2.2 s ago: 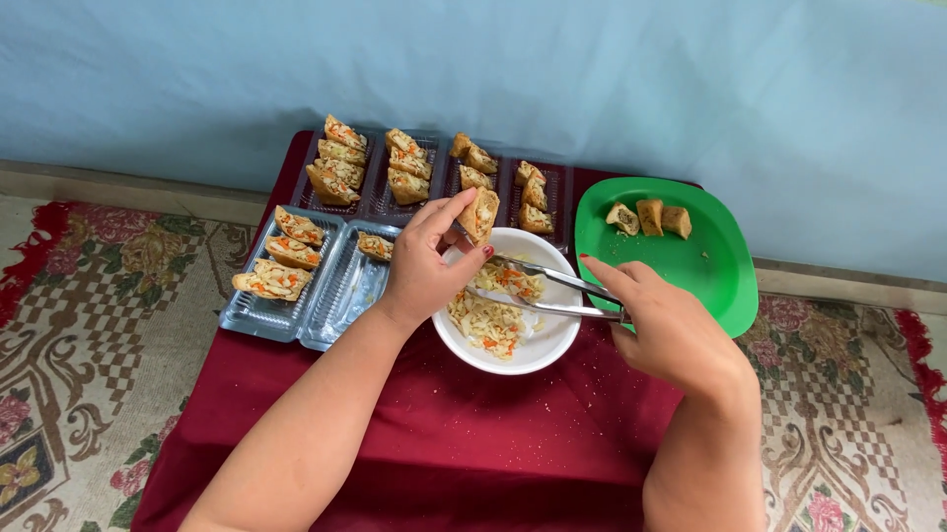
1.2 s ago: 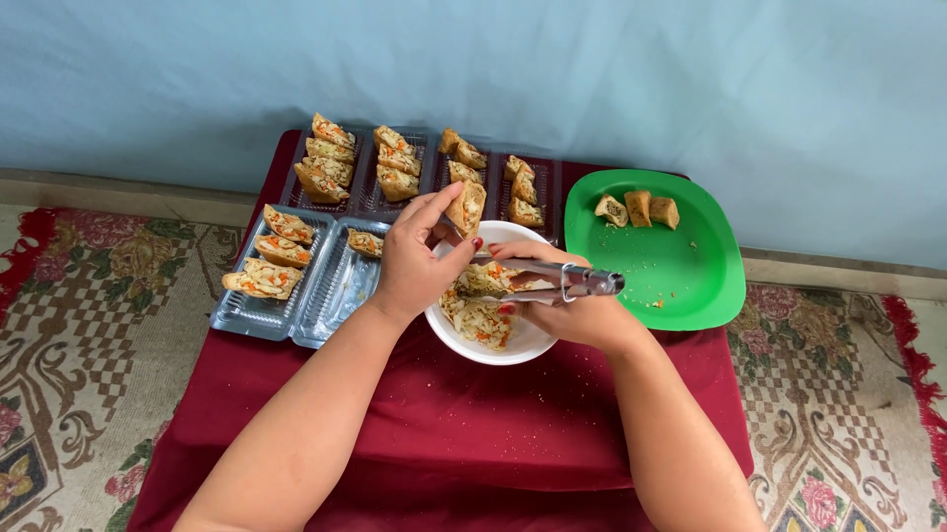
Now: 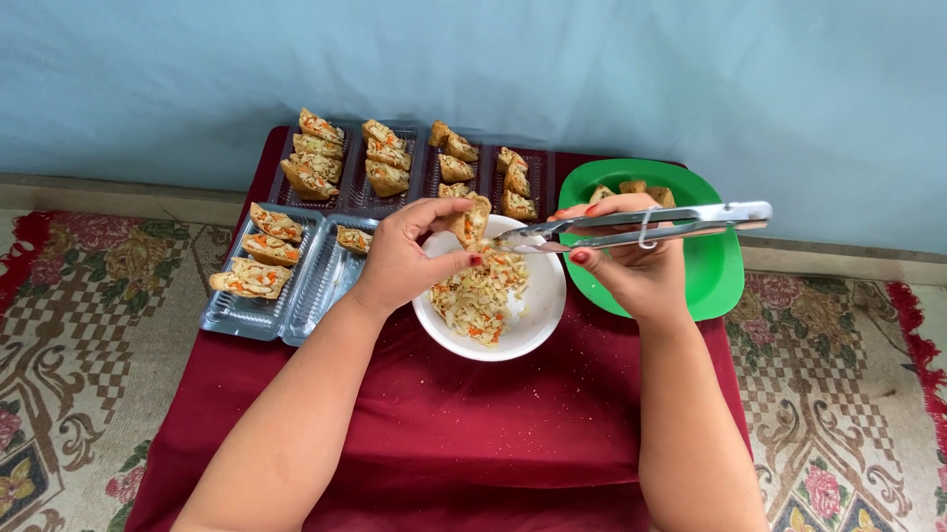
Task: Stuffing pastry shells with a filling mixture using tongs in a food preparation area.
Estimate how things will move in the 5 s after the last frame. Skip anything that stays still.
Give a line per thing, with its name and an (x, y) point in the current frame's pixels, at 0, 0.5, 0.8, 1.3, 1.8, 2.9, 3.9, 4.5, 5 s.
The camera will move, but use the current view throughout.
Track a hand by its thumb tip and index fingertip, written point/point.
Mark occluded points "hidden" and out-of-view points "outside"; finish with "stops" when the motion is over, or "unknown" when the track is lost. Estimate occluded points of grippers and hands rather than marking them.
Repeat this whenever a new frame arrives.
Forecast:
metal tongs: (633, 228) (622, 230) (626, 226) (611, 234) (623, 232) (604, 237) (638, 233) (614, 249) (625, 238)
right hand: (571, 248)/(596, 214) (563, 248)/(591, 211) (566, 243)/(597, 205) (555, 264)/(575, 222) (568, 254)/(587, 214) (549, 255)/(572, 225) (577, 250)/(616, 211) (545, 261)/(579, 232) (571, 260)/(595, 226)

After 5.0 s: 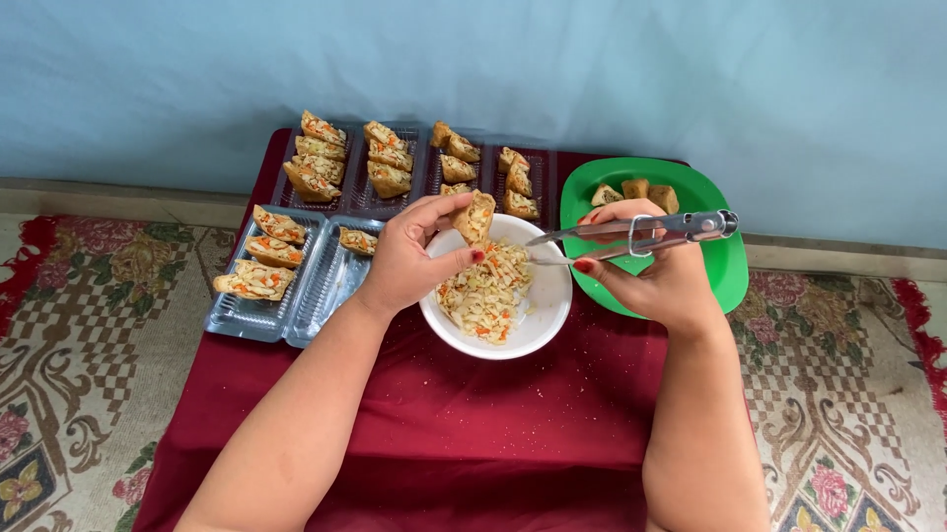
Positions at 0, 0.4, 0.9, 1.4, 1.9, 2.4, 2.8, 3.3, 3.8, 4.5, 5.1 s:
metal tongs: (629, 236) (588, 235) (614, 232) (616, 246) (636, 245) (610, 258) (576, 268) (644, 237) (580, 223) (539, 234) (615, 256)
fried pastry shell: (475, 219) (474, 222) (470, 224) (472, 233) (469, 223) (468, 235) stops
right hand: (574, 260)/(599, 225) (539, 263)/(564, 226) (561, 244)/(590, 216) (548, 254)/(592, 223) (576, 252)/(622, 219) (543, 263)/(594, 239) (511, 263)/(555, 248) (572, 237)/(631, 210) (563, 279)/(539, 229) (523, 269)/(514, 243) (553, 259)/(591, 238)

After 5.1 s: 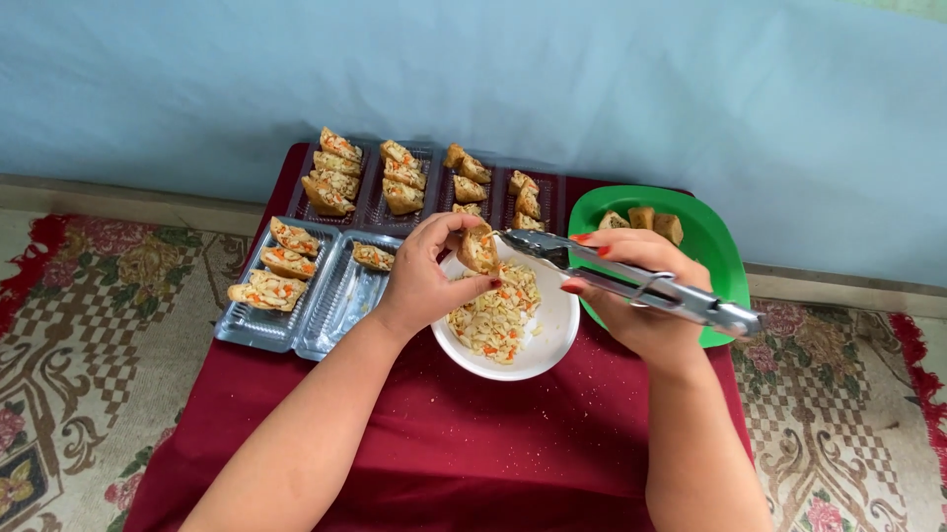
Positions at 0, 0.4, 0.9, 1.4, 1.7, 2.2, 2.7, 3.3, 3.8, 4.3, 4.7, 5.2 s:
metal tongs: (624, 281) (614, 275) (585, 275) (591, 272) (645, 256) (633, 253) (598, 266) (596, 262) (595, 263) (606, 267) (596, 272) (646, 257)
left hand: (502, 284)/(475, 226) (501, 283)/(476, 222) (496, 271)/(471, 206) (495, 268)/(475, 223) (495, 278)/(468, 203) (506, 283)/(488, 223) (502, 276)/(481, 244) stops
right hand: (563, 280)/(602, 262) (551, 276)/(592, 256) (547, 297)/(560, 267) (549, 298)/(565, 269) (583, 266)/(625, 238) (578, 269)/(620, 231) (559, 289)/(573, 267) (554, 291)/(568, 261) (554, 291)/(569, 263) (565, 300)/(579, 260) (559, 299)/(573, 271) (585, 270)/(619, 238)

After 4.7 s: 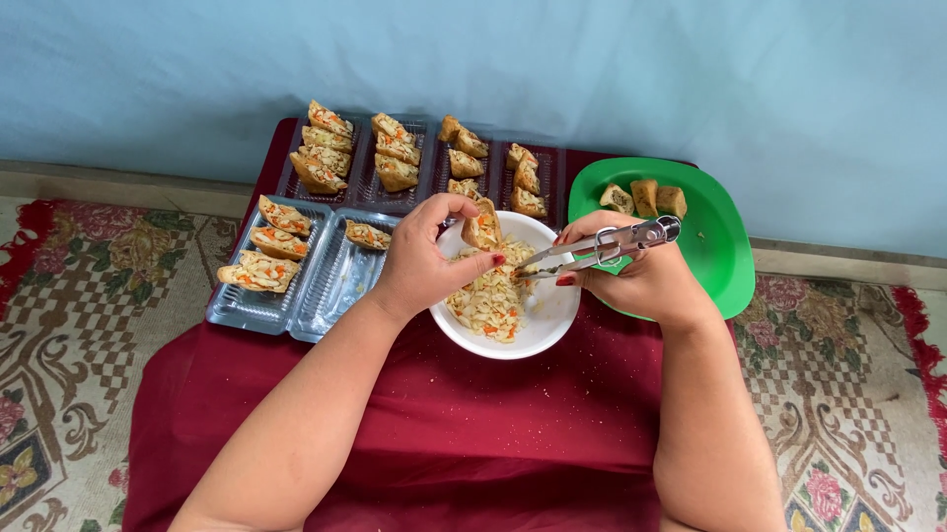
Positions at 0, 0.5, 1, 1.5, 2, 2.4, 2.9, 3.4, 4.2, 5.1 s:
metal tongs: (596, 250) (648, 232) (625, 241) (666, 223) (593, 256) (589, 258) (581, 260) (657, 237) (653, 233) (583, 263)
right hand: (558, 278)/(571, 249) (584, 247)/(620, 214) (557, 263)/(594, 223) (609, 248)/(645, 202) (549, 294)/(564, 251) (549, 296)/(560, 263) (546, 301)/(553, 258) (594, 262)/(627, 223) (595, 253)/(632, 217) (541, 295)/(553, 265)

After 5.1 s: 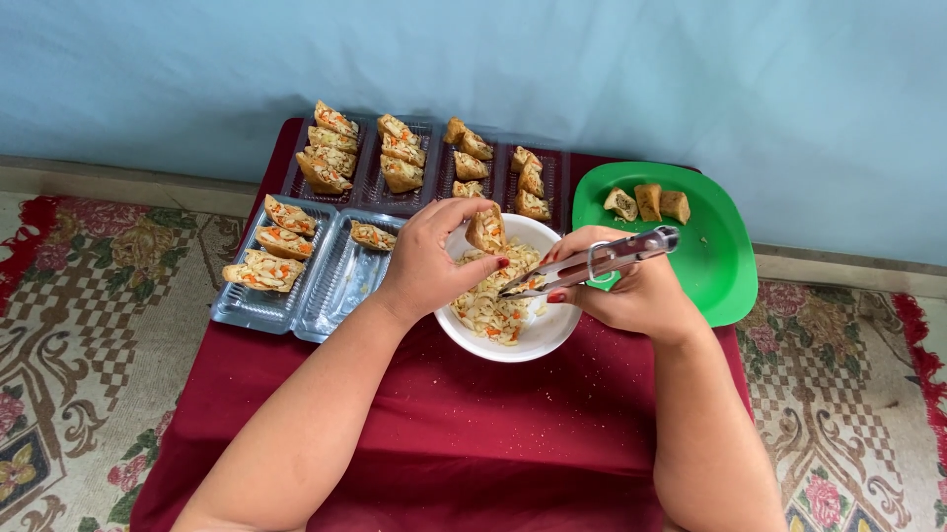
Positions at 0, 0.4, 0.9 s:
metal tongs: (589, 265) (678, 240) (650, 238)
right hand: (547, 296)/(559, 266) (617, 260)/(653, 227) (592, 255)/(628, 218)

